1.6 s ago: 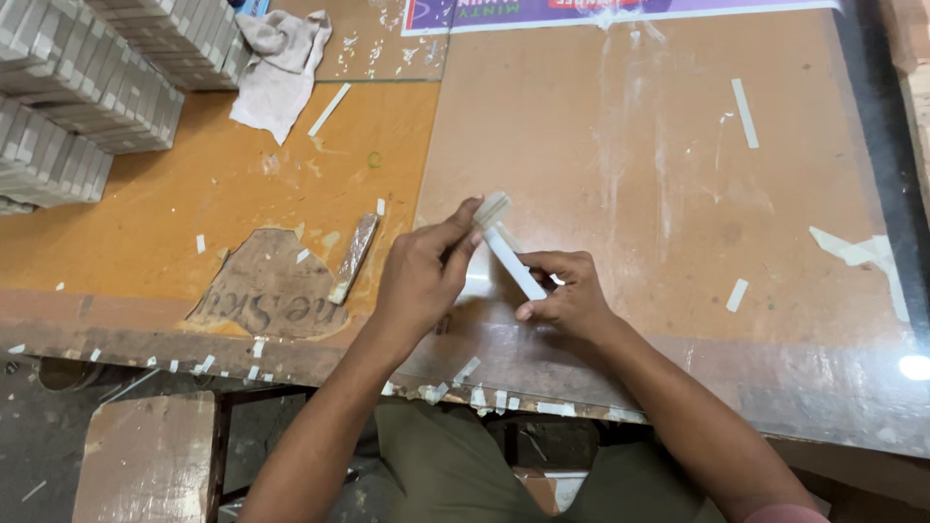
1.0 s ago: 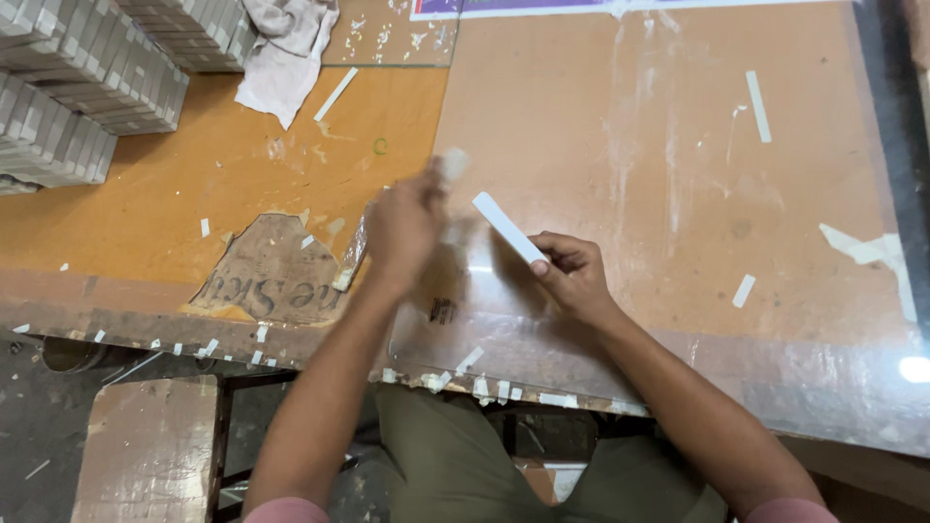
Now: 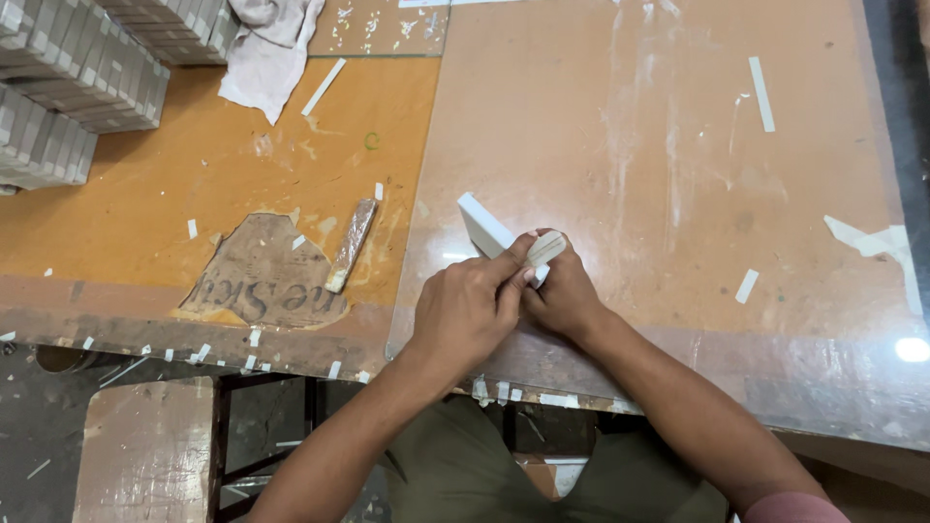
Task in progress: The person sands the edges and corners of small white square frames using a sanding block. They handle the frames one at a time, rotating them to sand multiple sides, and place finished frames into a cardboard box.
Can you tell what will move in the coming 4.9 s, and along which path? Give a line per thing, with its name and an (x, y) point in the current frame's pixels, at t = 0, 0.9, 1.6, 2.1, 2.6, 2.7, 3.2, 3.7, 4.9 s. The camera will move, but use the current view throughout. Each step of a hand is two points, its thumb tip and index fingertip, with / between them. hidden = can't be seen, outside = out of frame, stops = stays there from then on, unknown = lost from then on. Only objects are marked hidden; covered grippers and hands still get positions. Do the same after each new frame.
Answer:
flat beige sanding stick: (532, 256) (487, 178) (466, 199) (460, 268) (430, 267) (430, 270) (427, 271) (419, 277) (580, 210)
small white square frame: (497, 241) (528, 225) (530, 221) (516, 224) (757, 281) (860, 423) hidden hidden hidden
left hand: (523, 280)/(529, 242) (505, 174)/(511, 174) (493, 190)/(493, 194) (473, 283)/(487, 271) (450, 271)/(453, 256) (446, 271)/(452, 255) (447, 269)/(449, 255) (445, 271)/(444, 260) (608, 193)/(594, 177)
right hand: (520, 274)/(518, 257) (521, 289)/(583, 186) (527, 285)/(582, 191) (531, 293)/(565, 208) (858, 360)/(733, 290) outside/(832, 371) (874, 496)/outside (654, 334)/(732, 297) (626, 174)/(631, 161)

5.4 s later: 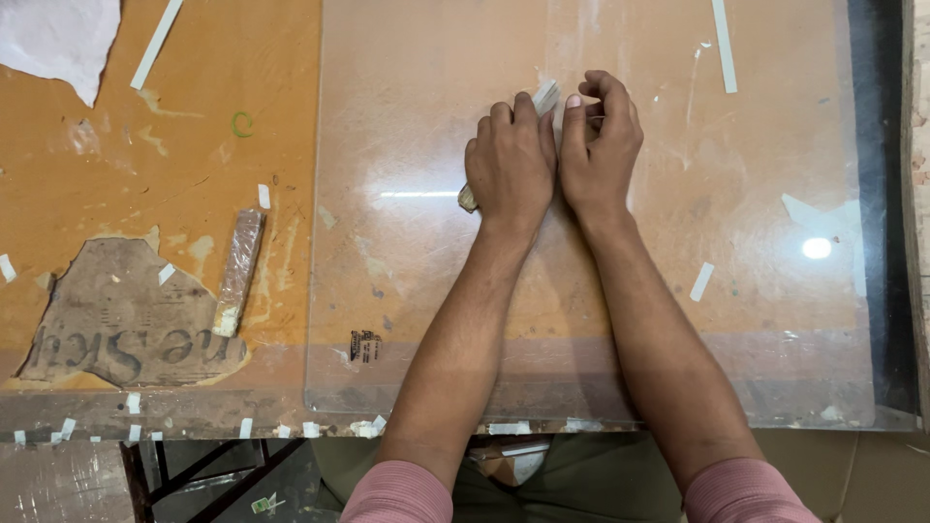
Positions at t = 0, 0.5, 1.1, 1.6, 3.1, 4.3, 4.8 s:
flat beige sanding stick: (510, 145) (514, 146) (517, 142) (476, 131) (512, 463) (469, 408) (449, 331)
small white square frame: hidden hidden hidden (621, 56) (571, 351) (560, 325) (563, 326)
left hand: (549, 113)/(524, 101) (551, 116)/(530, 100) (555, 111)/(533, 96) (504, 97)/(478, 89) (531, 454)/(545, 434) (484, 408)/(506, 396) (459, 322)/(467, 310)
right hand: (576, 100)/(587, 75) (576, 101)/(579, 87) (575, 98)/(576, 88) (560, 110)/(620, 49) (546, 422)/(563, 341) (592, 392)/(550, 367) (549, 391)/(564, 373)

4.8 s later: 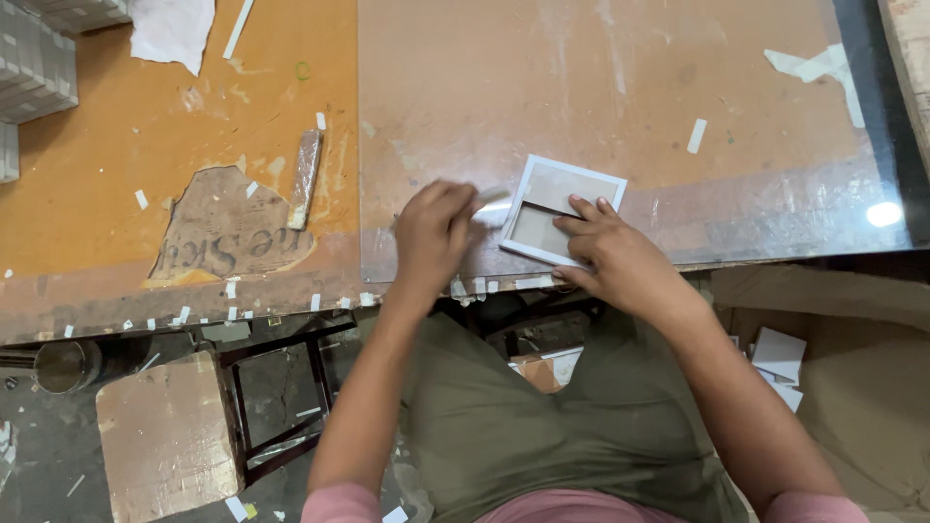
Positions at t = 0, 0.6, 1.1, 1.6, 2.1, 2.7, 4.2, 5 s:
flat beige sanding stick: (462, 211) (485, 216) (452, 269) (480, 232) (432, 183) (541, 279) (548, 300) (480, 228)
small white square frame: (564, 212) (562, 215) (554, 222) (522, 247) (515, 247) (522, 229) stops
left hand: (469, 202)/(475, 190) (498, 213)/(512, 203) (459, 260)/(464, 247) (487, 242)/(497, 215) (451, 183)/(439, 156) (537, 286)/(551, 250) (583, 313)/(553, 249) (527, 250)/(510, 218)
right hand: (560, 274)/(574, 260) (563, 278)/(594, 267) (556, 272)/(565, 256) (553, 285)/(530, 255) (551, 286)/(531, 261) (557, 286)/(539, 242) (505, 302)/(537, 232) (531, 267)/(534, 221)

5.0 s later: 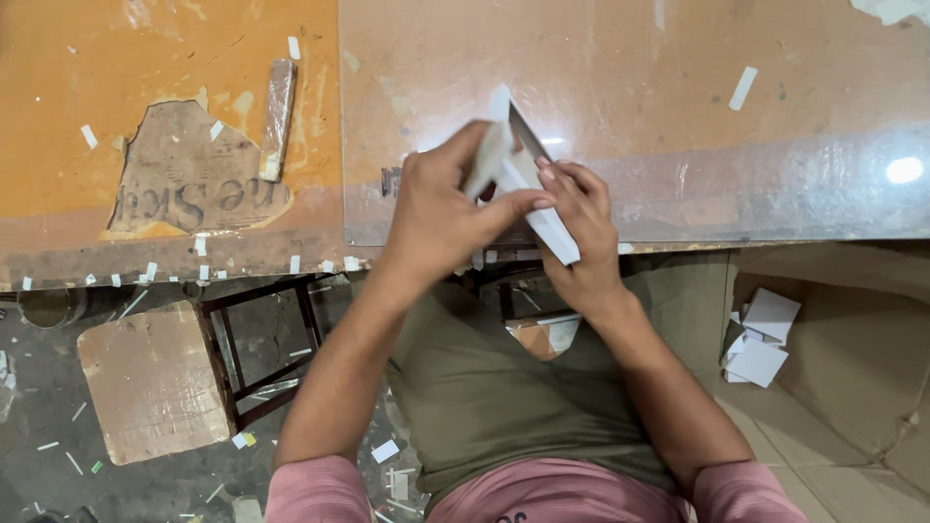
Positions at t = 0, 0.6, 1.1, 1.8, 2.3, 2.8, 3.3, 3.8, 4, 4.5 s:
flat beige sanding stick: (481, 167) (535, 211) (502, 122) (508, 227) (543, 134) (511, 220) (299, 204) hidden hidden hidden
small white square frame: (529, 177) (549, 190) (586, 156) (574, 154) (583, 170) (552, 160) (823, 279) hidden hidden hidden
left hand: (534, 196)/(516, 156) (554, 199)/(561, 147) (506, 130)/(519, 94) (538, 216)/(566, 191) (598, 117)/(611, 100) (535, 242)/(563, 229) (328, 146)/(331, 139) (382, 206)/(399, 188) (387, 222)/(410, 201) (463, 218)/(499, 192)
right hand: (536, 215)/(544, 162) (539, 230)/(544, 199) (581, 208)/(732, 151) (557, 218)/(659, 132) (552, 236)/(655, 136) (560, 240)/(598, 159) (762, 341)/(865, 329) (785, 350)/(916, 352) (801, 328)/(906, 317) (825, 278)/(895, 266)

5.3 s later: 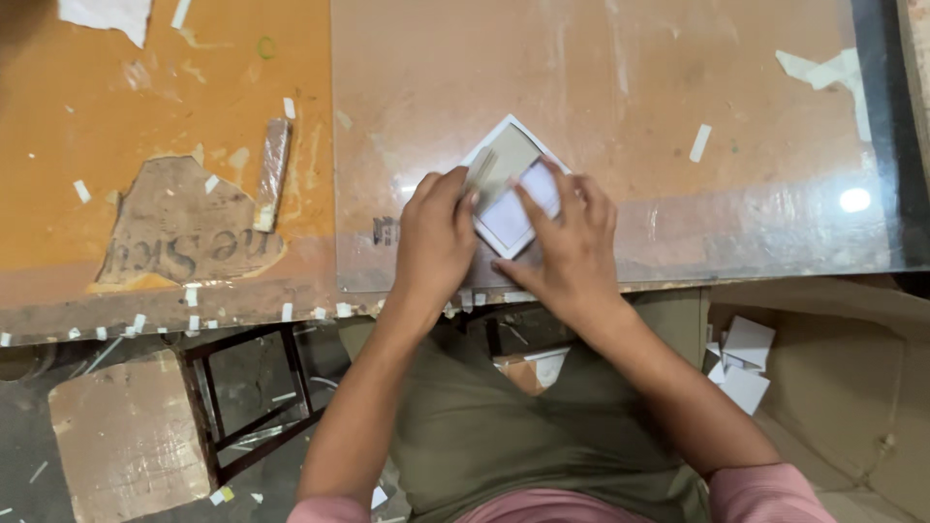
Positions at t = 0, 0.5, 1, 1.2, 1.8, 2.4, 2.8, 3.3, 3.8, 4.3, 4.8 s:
flat beige sanding stick: (465, 189) (468, 132) (473, 179) (471, 214) (475, 182) (485, 193) (504, 209) (468, 193) (381, 194) (396, 179) (500, 225)
small white square frame: (511, 186) (492, 167) (502, 166) (505, 176) (520, 199) (524, 204) (512, 205) (514, 201) (535, 214) (550, 200) (533, 191)
left hand: (464, 196)/(463, 168) (481, 124)/(489, 100) (486, 150)/(474, 121) (487, 171)/(464, 134) (500, 157)/(497, 121) (505, 184)/(513, 139) (517, 200)/(532, 151) (483, 164)/(486, 141) (399, 174)/(393, 152) (412, 176)/(403, 158) (519, 226)/(550, 174)
right hand: (506, 265)/(522, 184) (485, 261)/(568, 151) (494, 235)/(554, 136) (521, 250)/(558, 132) (504, 265)/(573, 176) (499, 266)/(606, 163) (496, 267)/(604, 166) (500, 268)/(594, 164) (460, 259)/(504, 197) (509, 249)/(523, 220) (562, 246)/(569, 194)

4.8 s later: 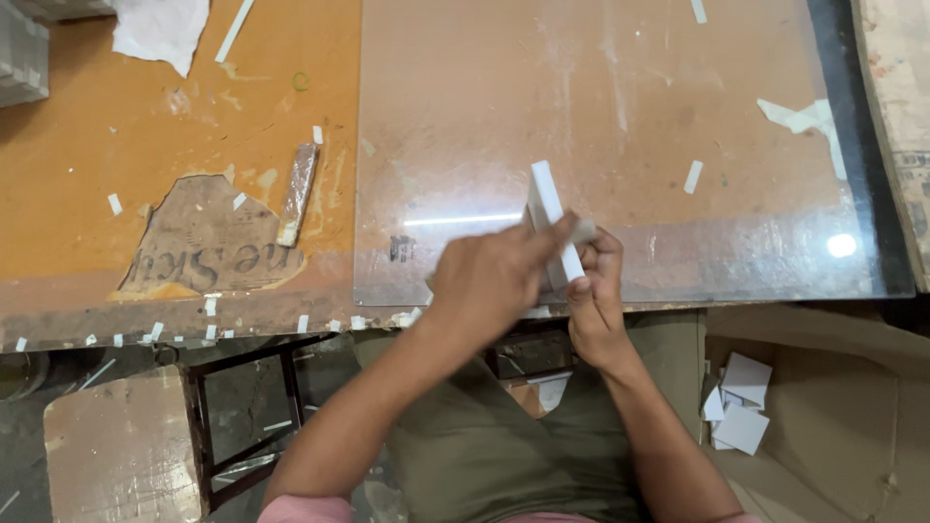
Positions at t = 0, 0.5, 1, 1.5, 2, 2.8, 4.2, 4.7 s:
flat beige sanding stick: (523, 254) (473, 200) (536, 245) (516, 236) (528, 219) (539, 247) (452, 176) (543, 268)
small white square frame: (554, 225) (549, 231) (564, 223) (552, 236) (541, 252) (556, 249) (517, 255) (541, 242)
left hand: (541, 256)/(572, 210) (505, 196)/(514, 146) (555, 265)/(552, 237) (547, 233)/(565, 191) (557, 242)/(554, 188) (560, 242)/(583, 210) (477, 157)/(469, 150) (557, 274)/(551, 246)
right hand: (581, 276)/(586, 229) (574, 279)/(582, 238) (541, 294)/(558, 248) (545, 273)/(548, 256) (514, 306)/(535, 239) (583, 319)/(539, 224) (551, 291)/(524, 261) (536, 307)/(537, 286)

